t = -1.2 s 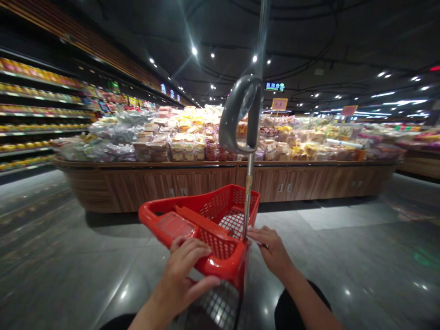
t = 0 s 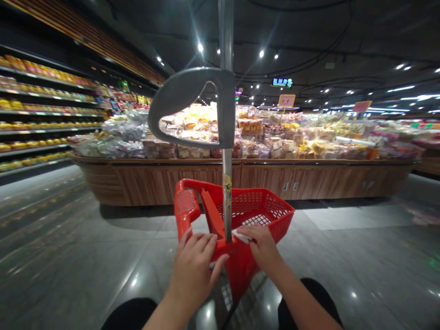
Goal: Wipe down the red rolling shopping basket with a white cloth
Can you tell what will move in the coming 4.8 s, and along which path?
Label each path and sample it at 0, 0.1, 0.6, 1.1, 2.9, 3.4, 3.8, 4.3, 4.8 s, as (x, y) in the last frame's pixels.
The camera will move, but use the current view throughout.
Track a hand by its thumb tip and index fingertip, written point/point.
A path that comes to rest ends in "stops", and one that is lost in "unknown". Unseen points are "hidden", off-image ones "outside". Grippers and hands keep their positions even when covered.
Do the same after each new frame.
red rolling shopping basket: (235, 225) (236, 227) (236, 236) (236, 236) hidden hidden hidden (231, 231) (232, 233)
white cloth: (240, 237) (238, 225) (221, 221) (207, 218) (209, 194) (205, 198) (205, 204) (204, 212) (204, 215)
left hand: (220, 255)/(219, 239) (219, 252)/(216, 244) (206, 249)/(200, 242) (198, 250)/(194, 239) unknown
right hand: (253, 240)/(235, 232) (251, 233)/(233, 225) (222, 228)/(213, 237) (217, 220)/(209, 227) (214, 190)/(207, 191) (211, 200)/(204, 204) unknown

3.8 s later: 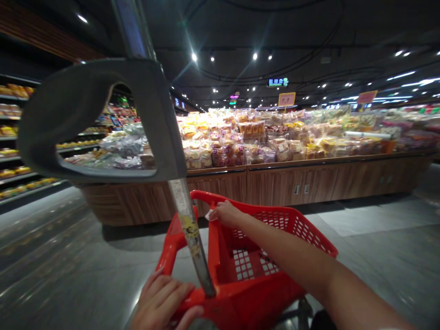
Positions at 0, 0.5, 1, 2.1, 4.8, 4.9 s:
white cloth: (211, 227) (211, 240) (211, 245) hidden outside outside

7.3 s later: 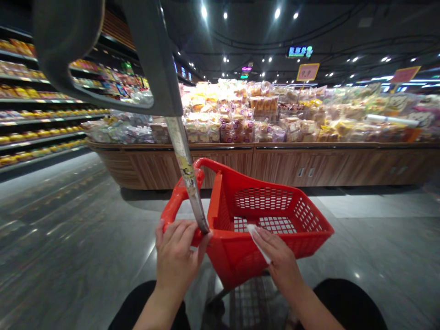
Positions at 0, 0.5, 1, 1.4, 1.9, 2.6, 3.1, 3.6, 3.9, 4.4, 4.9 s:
red rolling shopping basket: (247, 223) (246, 222) (246, 221) (244, 220) (243, 220) (243, 220) (242, 221) (237, 222) (235, 223) stops
white cloth: (258, 241) (248, 236) (249, 236) (260, 235) (265, 235) (265, 235) (265, 237) (265, 239) (293, 240) (301, 246) (270, 242)
left hand: (205, 234)/(201, 229) (206, 234)/(201, 228) (203, 232)/(198, 228) (204, 234)/(196, 226) (207, 235)/(195, 227) (204, 234)/(193, 226) (202, 233)/(191, 224) unknown
right hand: (273, 257)/(251, 232) (258, 254)/(236, 228) (261, 258)/(242, 226) (270, 256)/(252, 225) (277, 254)/(258, 226) (276, 253)/(260, 226) (278, 255)/(263, 229) (274, 253)/(260, 230) (303, 252)/(289, 230) (306, 259)/(293, 242) (281, 259)/(264, 236)

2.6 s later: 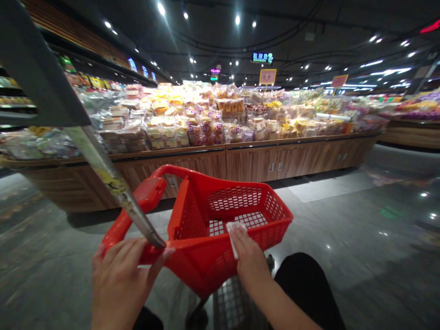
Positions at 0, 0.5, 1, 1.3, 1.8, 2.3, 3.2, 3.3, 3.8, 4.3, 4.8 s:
red rolling shopping basket: (213, 225) (213, 226) (210, 229) (208, 230) (206, 231) (205, 229) (203, 227) (203, 227) (201, 226) stops
white cloth: (235, 236) (235, 237) (235, 240) (260, 235) (268, 238) (241, 242) (252, 240) (253, 237) (258, 239) (256, 238) (262, 245)
right hand: (246, 251)/(230, 228) (249, 252)/(233, 230) (244, 252)/(230, 232) (270, 244)/(256, 226) (274, 249)/(262, 236) (251, 255)/(234, 237) (262, 252)/(247, 230) (263, 252)/(247, 231) (268, 253)/(253, 232) (266, 253)/(251, 232) (274, 258)/(257, 238)

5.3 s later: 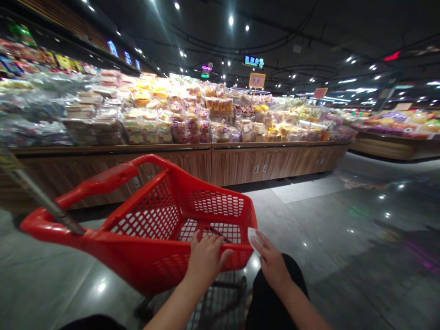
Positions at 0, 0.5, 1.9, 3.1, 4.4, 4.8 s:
white cloth: (254, 240) (255, 249) (251, 250) (253, 235) (233, 262) (232, 257)
left hand: (226, 248)/(224, 241) (221, 249)/(218, 251) (216, 252)/(212, 253) (206, 260)/(200, 258) (229, 280)/(222, 281) (224, 281)/(217, 285)
right hand: (265, 253)/(254, 236) (264, 260)/(250, 246) (257, 259)/(246, 254) (255, 239)/(250, 235) (242, 269)/(229, 263) (241, 263)/(228, 257)

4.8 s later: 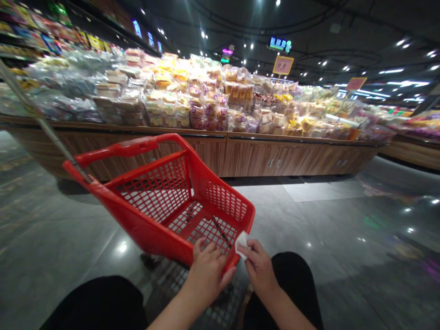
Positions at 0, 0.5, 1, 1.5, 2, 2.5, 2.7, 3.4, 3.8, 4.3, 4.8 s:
red rolling shopping basket: (184, 208) (182, 209) (184, 208) (188, 205) stops
white cloth: (241, 245) (238, 245) (246, 230) (247, 222) (249, 220) (246, 221) (238, 228) (241, 222) (233, 231) (234, 227) (232, 227)
left hand: (232, 266)/(226, 268) (227, 269)/(220, 272) (225, 271)/(217, 273) (219, 266)/(210, 269) (212, 264)/(203, 269) (200, 266)/(194, 270) (202, 261)/(195, 266) (222, 243)/(219, 249) (215, 245)/(213, 252) (208, 246)/(205, 252) (196, 254)/(192, 262)
right hand: (250, 252)/(238, 244) (245, 254)/(233, 248) (251, 238)/(241, 232) (251, 233)/(242, 227) (251, 230)/(243, 224) (249, 229)/(241, 224) (242, 236)/(232, 231) (245, 230)/(235, 224) (239, 239)/(227, 234) (240, 235)/(229, 231) (241, 235)/(229, 229)

